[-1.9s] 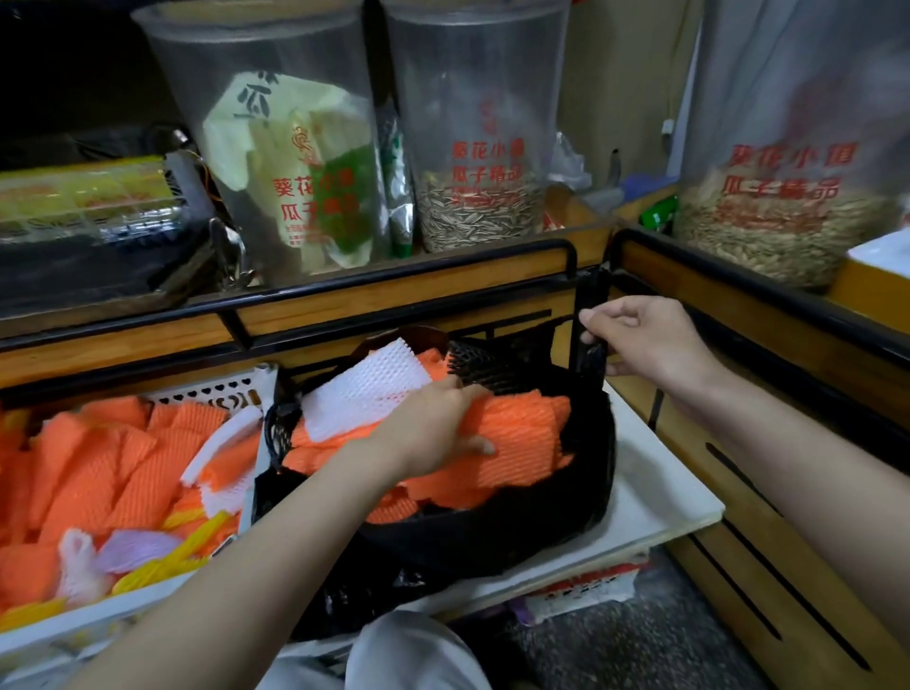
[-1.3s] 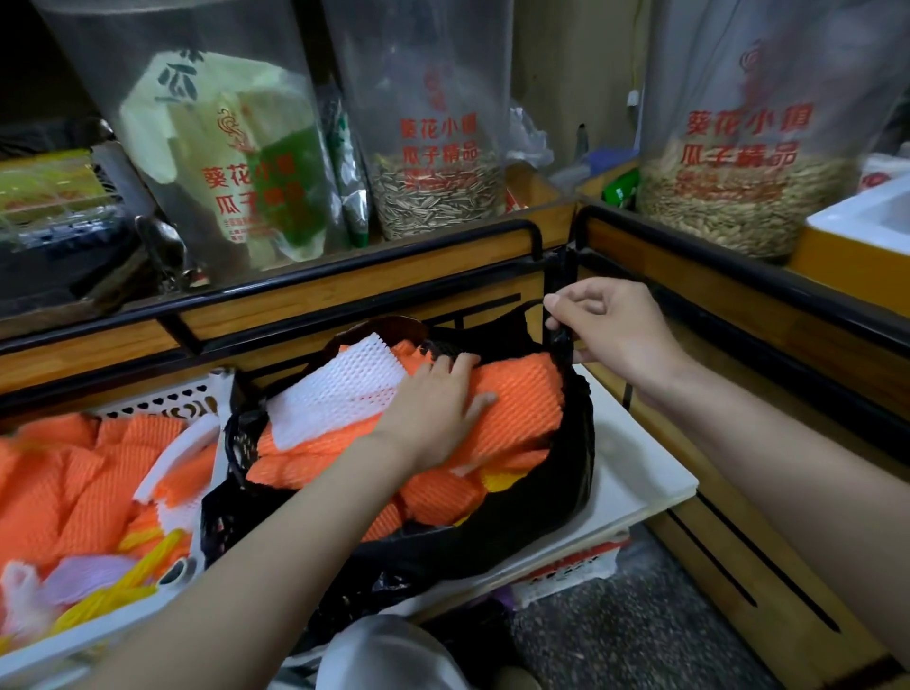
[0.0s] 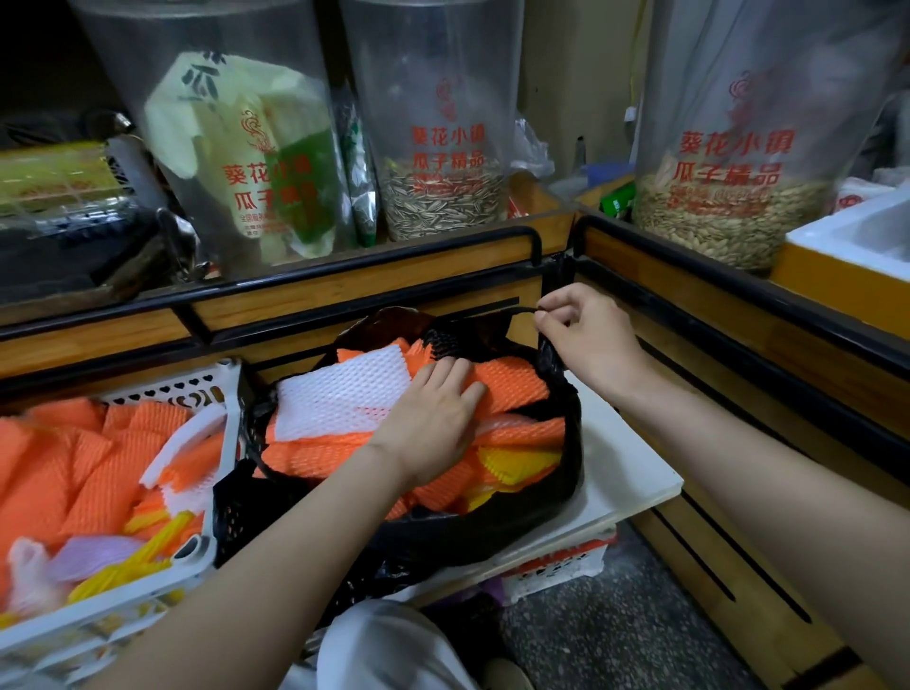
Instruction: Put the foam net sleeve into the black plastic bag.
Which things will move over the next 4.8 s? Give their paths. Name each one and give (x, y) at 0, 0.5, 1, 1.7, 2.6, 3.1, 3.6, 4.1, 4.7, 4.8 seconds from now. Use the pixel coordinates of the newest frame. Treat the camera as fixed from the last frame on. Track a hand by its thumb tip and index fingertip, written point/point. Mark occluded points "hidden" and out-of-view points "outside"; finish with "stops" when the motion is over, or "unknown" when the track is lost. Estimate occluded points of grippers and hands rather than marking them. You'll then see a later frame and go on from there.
black plastic bag: (452, 512) (418, 499) (418, 499) (418, 499) (418, 499) (418, 499) (418, 499) (418, 499) (424, 522) (400, 528)
stack of orange foam net sleeves: (495, 391) (425, 407) stops
bunch of yellow and orange foam net sleeves: hidden outside outside outside outside outside (164, 275) (383, 421) (352, 431) (333, 447)
left hand: (487, 418)/(472, 398) (302, 458)/(301, 443) outside outside outside outside (213, 251)/(168, 224) (391, 396)/(357, 373) (253, 423)/(249, 449) (239, 400)/(241, 426)
right hand: (535, 305)/(535, 302) (369, 340)/(363, 324) (51, 470)/(41, 432) outside outside outside (221, 345)/(209, 230) (373, 437)/(368, 382) (355, 443)/(332, 393) (340, 470)/(310, 420)

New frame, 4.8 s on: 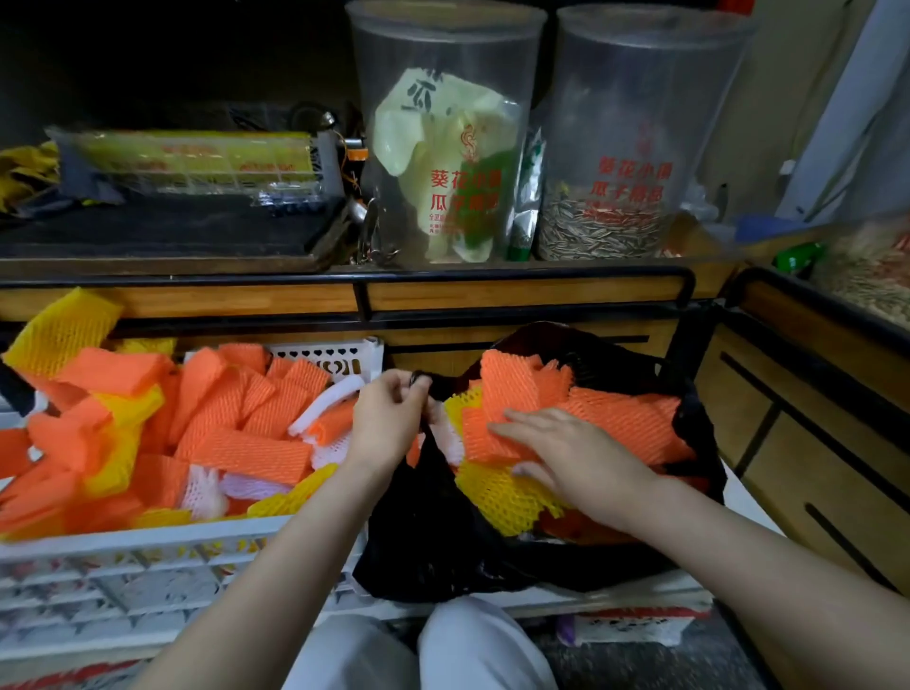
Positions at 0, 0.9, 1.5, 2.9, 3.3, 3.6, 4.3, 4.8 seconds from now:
black plastic bag: (562, 534) (525, 468) (547, 477) (528, 452) stops
bunch of yellow and orange foam net sleeves: (505, 441) (464, 399) (460, 399) (481, 388) stops
orange foam net sleeve: (249, 454) (249, 454) (249, 454) (240, 424) (222, 397) (208, 414) (228, 427) (213, 400)
yellow foam net sleeve: (291, 494) (291, 494) (291, 494) (291, 494) (291, 494) (283, 500) (236, 409) (232, 425)
left hand: (423, 377)/(426, 401) (397, 381)/(402, 398) (391, 407)/(397, 395) (215, 415)/(193, 396) (215, 402)/(219, 415) (201, 417)/(198, 434) (231, 423)/(230, 437) (228, 420)/(226, 418)
right hand: (504, 463)/(479, 410) (488, 401)/(458, 361) (466, 388)/(459, 335) (251, 426)/(260, 414) (266, 453)/(265, 423) (301, 496)/(287, 483) (242, 429)/(243, 410) (273, 484)/(271, 464)

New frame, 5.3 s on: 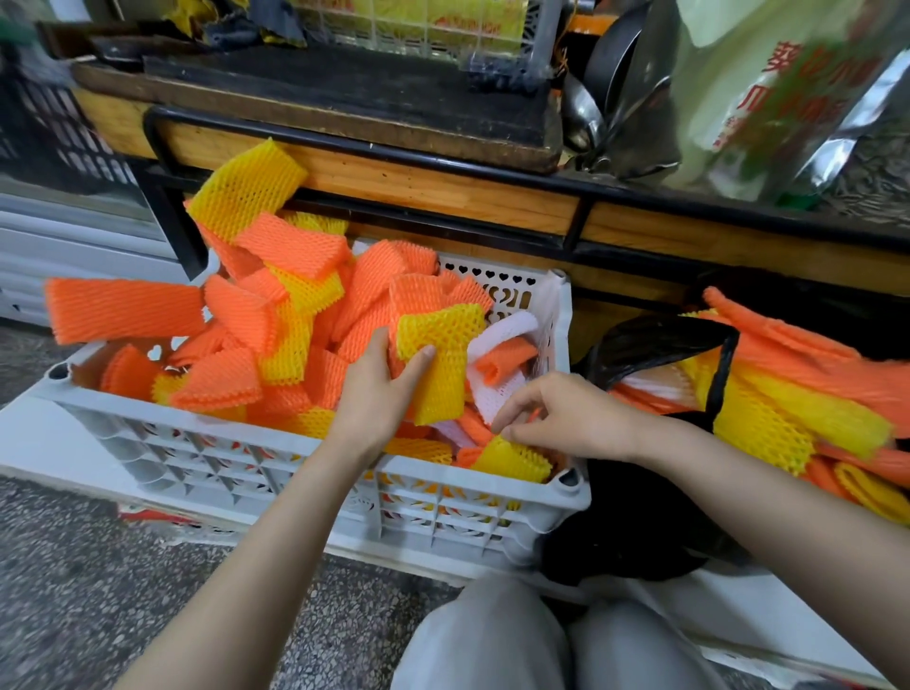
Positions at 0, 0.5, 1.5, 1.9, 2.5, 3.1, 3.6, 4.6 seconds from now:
black plastic bag: (739, 455) (739, 455) (739, 455) (752, 500) (807, 516) (745, 456) stops
orange foam net sleeve: (417, 313) (438, 257) outside outside (871, 462) (807, 657) (807, 657) (534, 634)
yellow foam net sleeve: (438, 356) (477, 313) outside outside outside outside stops
yellow foam net sleeve: (512, 460) (617, 251) outside outside outside outside stops
left hand: (430, 342)/(418, 348) (461, 284)/(453, 294) outside outside outside outside (803, 481)/(807, 430) (509, 616)/(515, 595)
right hand: (499, 430)/(487, 431) (663, 209)/(646, 200) outside outside outside outside outside (559, 648)/(551, 546)

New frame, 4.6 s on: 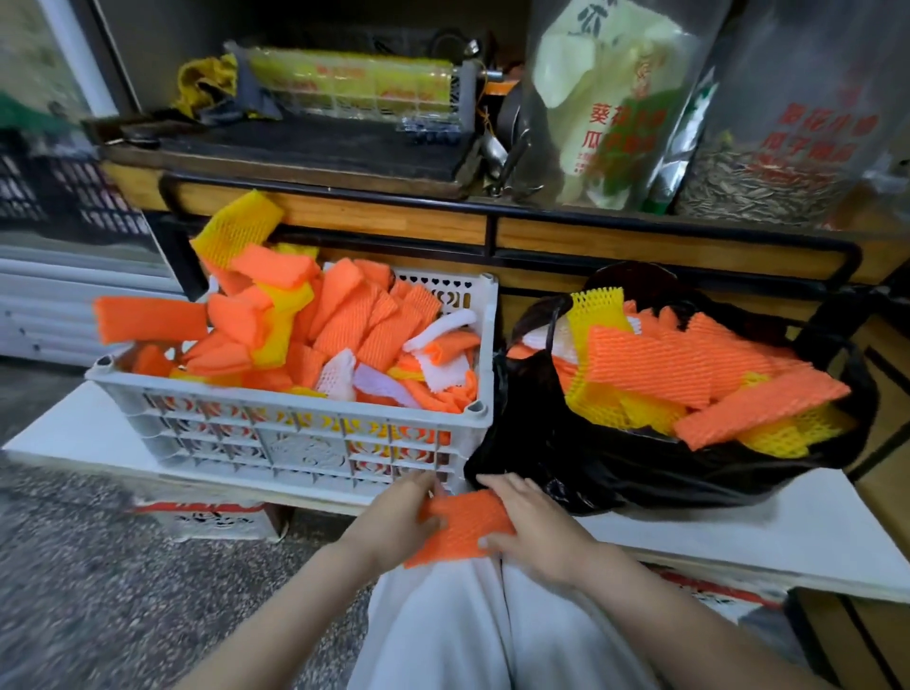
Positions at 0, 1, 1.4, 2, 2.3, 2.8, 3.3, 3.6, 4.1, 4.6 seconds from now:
orange foam net sleeve: (459, 526) (246, 332) (275, 315) (344, 326) (377, 308) (372, 290) (383, 321) (418, 297) (501, 238) (670, 203)
purple foam net sleeve: (384, 386) (379, 385) (386, 380) (372, 322) (365, 328) (375, 334) (368, 335) (384, 331) (479, 266) (675, 199)
pair of orange foam net sleeves: (434, 398) (434, 398) (434, 398) (434, 398) (434, 398) (428, 398) (415, 321) (422, 276) (546, 243) (749, 220)
left hand: (440, 515)/(443, 498) (245, 322)/(243, 324) (274, 312)/(274, 317) (359, 323)/(350, 341) (364, 328)/(354, 329) (370, 339)/(358, 343) (363, 337)/(351, 335) (386, 331)/(375, 334) (486, 236)/(513, 251) (691, 267)/(658, 210)
right hand: (476, 532)/(473, 466) (379, 390)/(384, 355) (387, 383)/(388, 365) (362, 314)/(359, 305) (387, 308)/(378, 293) (433, 416)/(426, 382) (431, 338)/(429, 297) (445, 298)/(437, 269) (561, 269)/(563, 223) (771, 326)/(804, 261)

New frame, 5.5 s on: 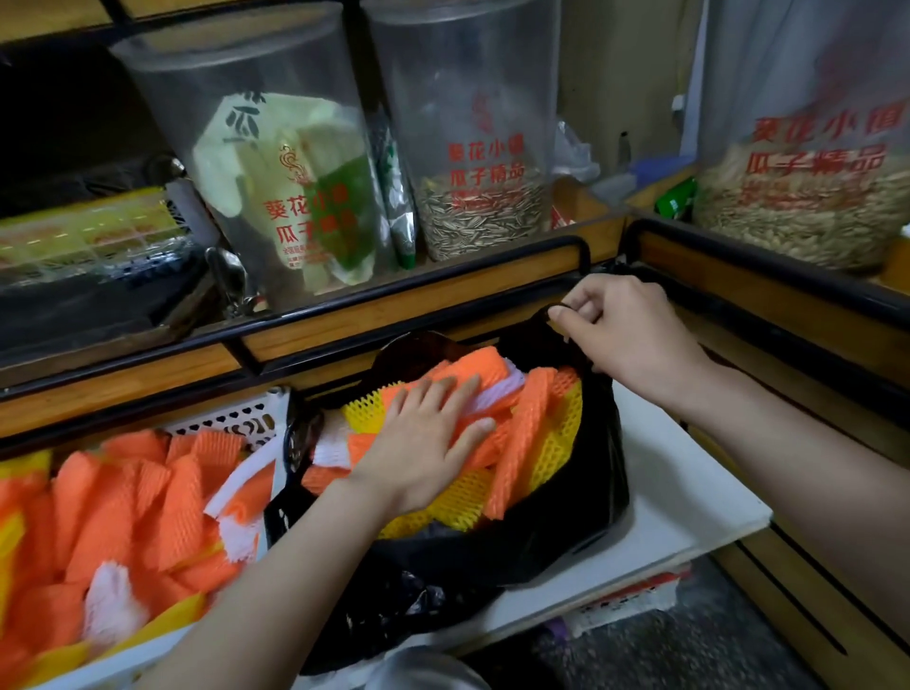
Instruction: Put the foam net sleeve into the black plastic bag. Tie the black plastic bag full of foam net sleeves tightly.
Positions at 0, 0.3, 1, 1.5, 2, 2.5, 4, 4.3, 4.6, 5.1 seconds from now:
black plastic bag: (476, 519) (477, 512) (490, 503) (495, 513) (494, 527) (470, 540) (457, 557) (472, 569) (482, 564) (490, 573)
purple foam net sleeve: (495, 387) (463, 382) (491, 351) (488, 381) (458, 371) (458, 371) hidden hidden hidden hidden
pair of orange foam net sleeves: (515, 434) (477, 427) (472, 417) (484, 435) (187, 669) stops
left hand: (494, 423)/(476, 369) (458, 413)/(443, 369) (466, 368)/(462, 346) (466, 385)/(471, 373) (403, 354)/(388, 315) (336, 366)/(361, 385) (305, 457)/(314, 461) (351, 464)/(352, 480) (343, 442)/(335, 465) (339, 439)/(345, 469)
right hand: (548, 303)/(561, 321) (542, 290)/(551, 308) (548, 294)/(553, 307) (567, 280)/(567, 302) (530, 301)/(536, 328) (433, 360)/(421, 381) (348, 483)/(369, 498) (367, 485)/(367, 498) (374, 530)/(374, 545) (387, 489)/(406, 520)

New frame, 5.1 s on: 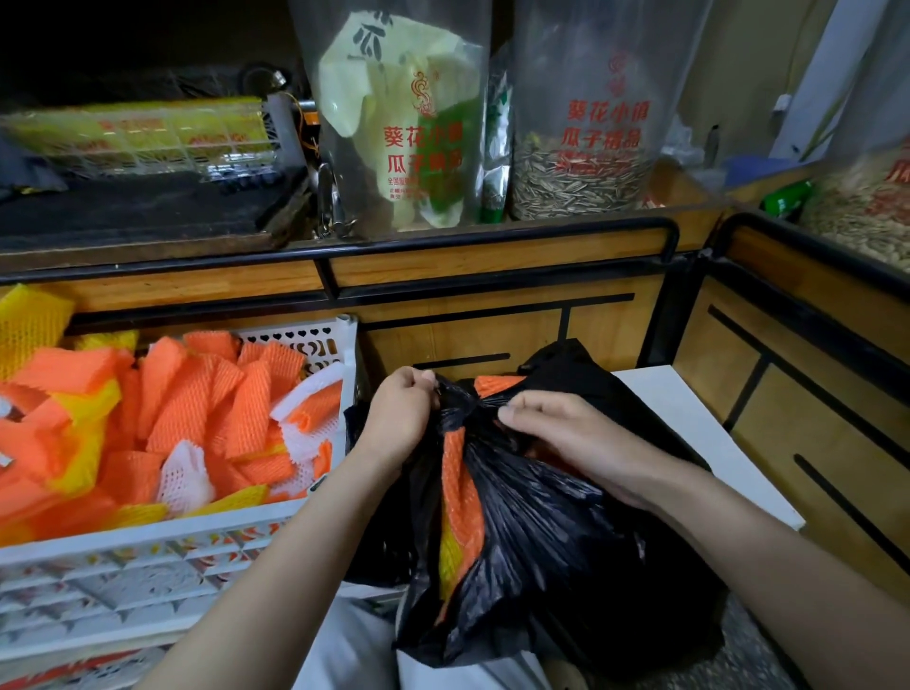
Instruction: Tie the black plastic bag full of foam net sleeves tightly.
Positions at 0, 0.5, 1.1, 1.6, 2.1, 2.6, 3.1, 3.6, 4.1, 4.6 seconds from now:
black plastic bag: (555, 512) (567, 487) (546, 485) (542, 499) (550, 499) (632, 422) (685, 401) (672, 394) stops
crumpled black plastic bag: (377, 534) (377, 534) (377, 534) (377, 534) (377, 534) (377, 534) (377, 534) (377, 534) (377, 534) (451, 447)
left hand: (429, 366)/(435, 394) (444, 379)/(452, 393) (500, 384)/(505, 408) (483, 395)/(489, 403) (500, 391)/(506, 394) (611, 430)/(577, 374) (717, 409)/(687, 343) (590, 441)/(588, 407) (475, 517)/(454, 481) (491, 468)/(497, 438)
right hand: (489, 415)/(501, 446) (552, 366)/(533, 369) (485, 417)/(488, 400) (497, 431)/(523, 447) (533, 480)/(540, 429) (694, 339)/(692, 325) (730, 410)/(777, 337) (717, 404)/(725, 372) (519, 531)/(511, 494) (516, 487)/(513, 465)

